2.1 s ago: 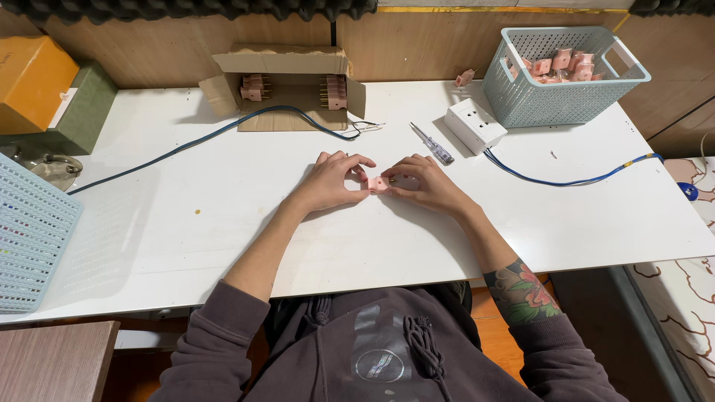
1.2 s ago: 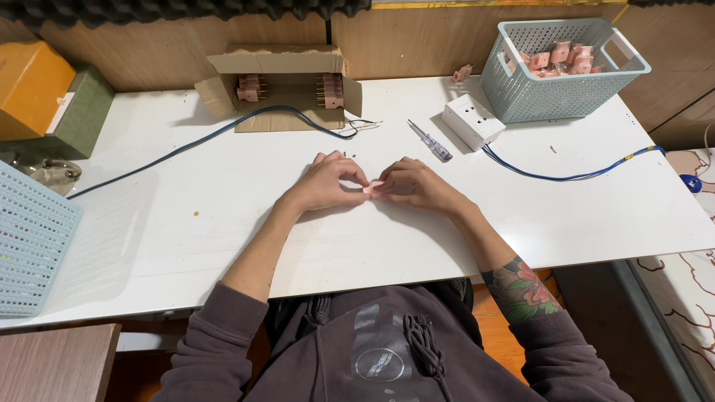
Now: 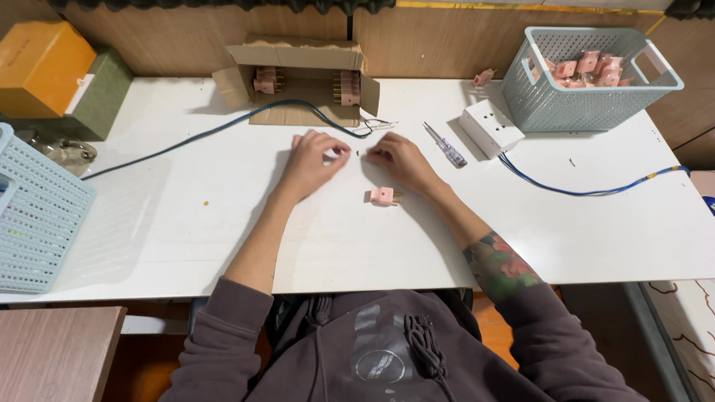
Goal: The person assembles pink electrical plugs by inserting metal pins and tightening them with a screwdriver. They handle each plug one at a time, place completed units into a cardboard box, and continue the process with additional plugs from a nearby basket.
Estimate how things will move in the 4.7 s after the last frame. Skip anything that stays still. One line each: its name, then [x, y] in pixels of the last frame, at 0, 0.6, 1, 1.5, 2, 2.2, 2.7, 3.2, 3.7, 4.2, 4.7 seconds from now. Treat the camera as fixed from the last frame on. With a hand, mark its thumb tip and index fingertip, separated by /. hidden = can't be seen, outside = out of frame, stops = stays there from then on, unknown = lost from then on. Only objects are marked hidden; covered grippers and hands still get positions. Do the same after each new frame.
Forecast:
pink two-pin plug: [383, 197] [381, 198] [384, 197] [383, 194] [384, 191] [383, 186] [381, 185] [380, 180] [383, 178] [395, 174] [387, 153]
small dark screw: [357, 153] [357, 153] [357, 153] [357, 153] hidden hidden hidden hidden hidden [419, 159] hidden
left hand: [349, 159]/[350, 153] [376, 207]/[372, 193] [376, 207]/[372, 192] [377, 205]/[370, 190] [373, 199]/[371, 180] [376, 197]/[372, 177] [377, 188]/[367, 185] [374, 178]/[369, 177] [381, 191]/[380, 173] [391, 184]/[399, 176] [376, 155]/[385, 155]
right hand: [371, 161]/[371, 155] [386, 197]/[387, 190] [394, 189]/[390, 185] [391, 174]/[380, 173] [362, 155]/[360, 153] [373, 161]/[374, 160] [388, 187]/[387, 185] [389, 184]/[393, 183] [405, 178]/[413, 180] [417, 164]/[422, 164] [393, 161]/[397, 156]

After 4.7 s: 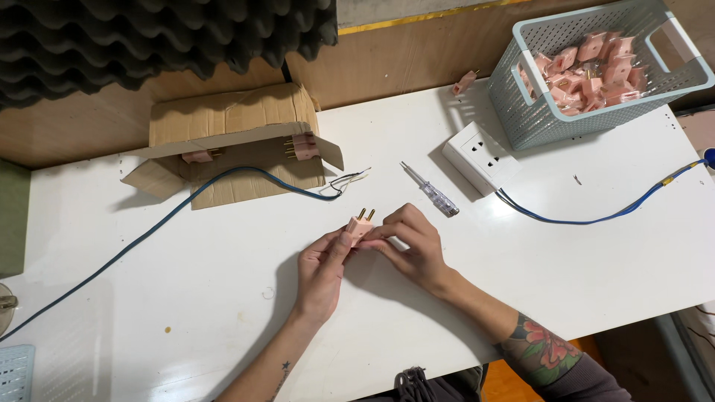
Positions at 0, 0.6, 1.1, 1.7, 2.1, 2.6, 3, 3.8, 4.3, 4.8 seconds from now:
pink two-pin plug: [359, 229] [360, 234] [362, 234] [364, 237] [362, 237] [362, 237] [365, 237] [315, 211] [317, 212] [323, 213]
clear-handled screwdriver: [431, 191] [431, 191] [431, 191] [431, 191] [431, 191] [431, 191] [431, 191] [392, 203] [367, 226] [364, 229]
left hand: [346, 234]/[356, 224] [357, 236]/[368, 225] [364, 251]/[360, 230] [366, 256]/[363, 235] [366, 253]/[364, 234] [366, 252]/[363, 237] [364, 253]/[364, 242] [315, 222]/[317, 213] [319, 221]/[317, 212] [323, 225]/[319, 216]
right hand: [367, 242]/[371, 236] [371, 240]/[375, 240] [374, 238]/[377, 238] [374, 239]/[379, 239] [375, 240]/[378, 239] [375, 239]/[378, 237] [366, 243]/[382, 224] [398, 213]/[397, 199] [383, 228]/[374, 226] [381, 230]/[370, 235]

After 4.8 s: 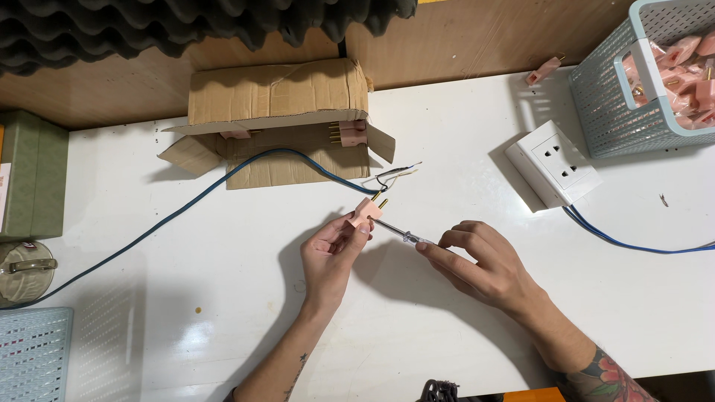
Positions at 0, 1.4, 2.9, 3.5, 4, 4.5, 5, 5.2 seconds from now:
left hand: [365, 227]/[360, 214] [359, 229]/[348, 218] [361, 232]/[353, 222] [361, 229]/[359, 226] [356, 230]/[349, 226] [364, 232]/[362, 236] [366, 227]/[360, 216] [368, 227]/[362, 217]
right hand: [433, 243]/[422, 249] [425, 242]/[427, 238] [415, 245]/[432, 229] [429, 236]/[429, 224] [427, 246]/[430, 236] [419, 251]/[430, 245] [430, 246]/[424, 245] [432, 246]/[424, 246]

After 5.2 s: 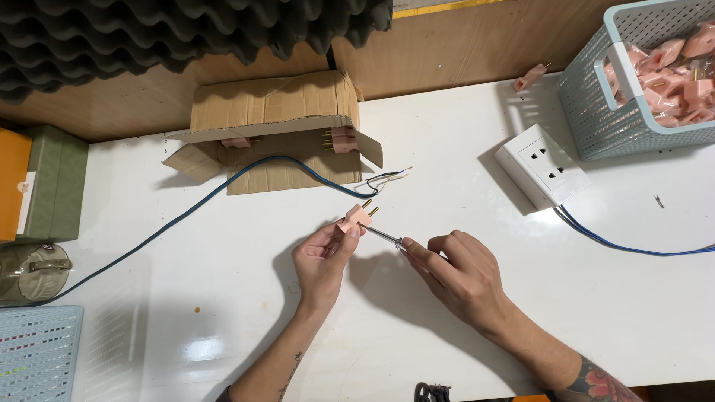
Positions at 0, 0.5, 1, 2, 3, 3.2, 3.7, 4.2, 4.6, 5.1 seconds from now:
left hand: [357, 229]/[353, 220] [362, 232]/[356, 222] [361, 233]/[363, 227] [359, 236]/[356, 235] [358, 234]/[348, 227] stops
right hand: [416, 245]/[407, 245] [418, 247]/[408, 250] [419, 250]/[404, 248] [406, 251]/[405, 241] [406, 253]/[407, 243] [403, 252]/[401, 252] [394, 261]/[404, 253] [414, 253]/[409, 243] stops

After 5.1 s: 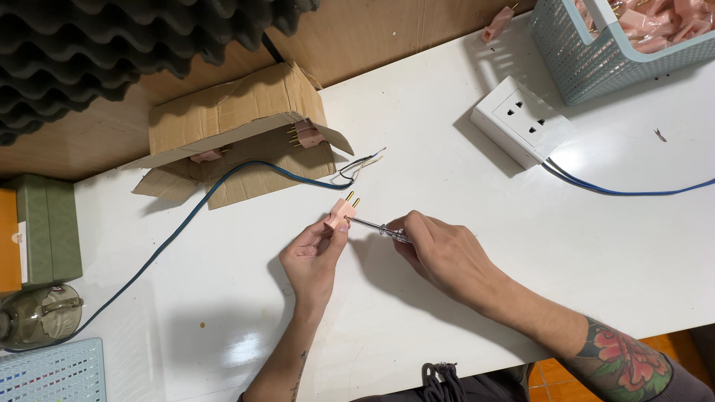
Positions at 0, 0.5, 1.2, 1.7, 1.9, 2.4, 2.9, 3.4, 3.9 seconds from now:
pink two-pin plug: [340, 213] [338, 214] [339, 218] [337, 220] [338, 221] [344, 220] [340, 219] [342, 218] [318, 207]
clear-handled screwdriver: [387, 231] [384, 227] [384, 235] [386, 233] [385, 232] [392, 236] [389, 234] [381, 232] [406, 189]
left hand: [343, 227]/[335, 216] [342, 228]/[329, 217] [343, 230]/[329, 220] [340, 233]/[328, 226] [340, 233]/[328, 225] [345, 233]/[333, 225] [343, 231]/[332, 223] [344, 233]/[332, 223] [309, 219]/[314, 206]
right hand: [401, 239]/[399, 230] [399, 236]/[400, 233] [388, 242]/[391, 251] [396, 243]/[399, 236] [394, 237]/[392, 231] [387, 253]/[397, 230] [392, 240]/[391, 235] [386, 226]/[385, 250] [419, 190]/[408, 184]

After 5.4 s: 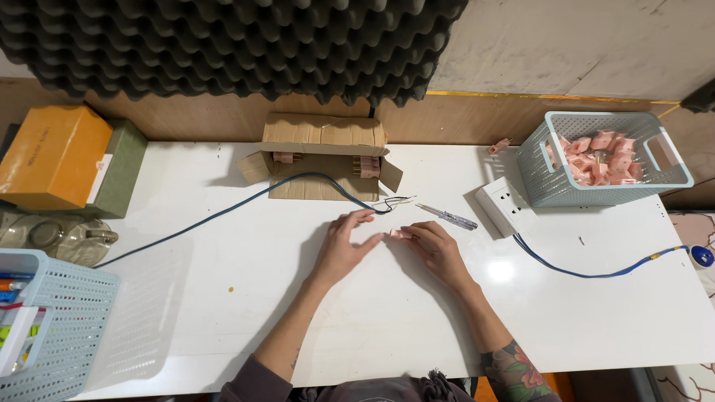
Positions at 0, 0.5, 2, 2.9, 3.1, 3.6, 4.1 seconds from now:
pink two-pin plug: [400, 234] [395, 239] [300, 162] [298, 165] [297, 162] [296, 164] hidden
dark blue cable with stripped ends: [252, 199] [238, 211] [252, 228] [252, 227] [251, 226] [252, 228] [261, 226]
left hand: [381, 239]/[373, 214] [279, 190]/[273, 184] [283, 212]/[281, 199] [284, 213]/[282, 201] [283, 212]/[281, 201] [285, 215]/[283, 205] [293, 216]/[289, 207]
right hand: [407, 243]/[401, 228] [405, 248]/[398, 233] [289, 170]/[303, 162] [293, 170]/[311, 158] [293, 169]/[311, 160] [298, 165]/[305, 162] [331, 210]/[333, 204]

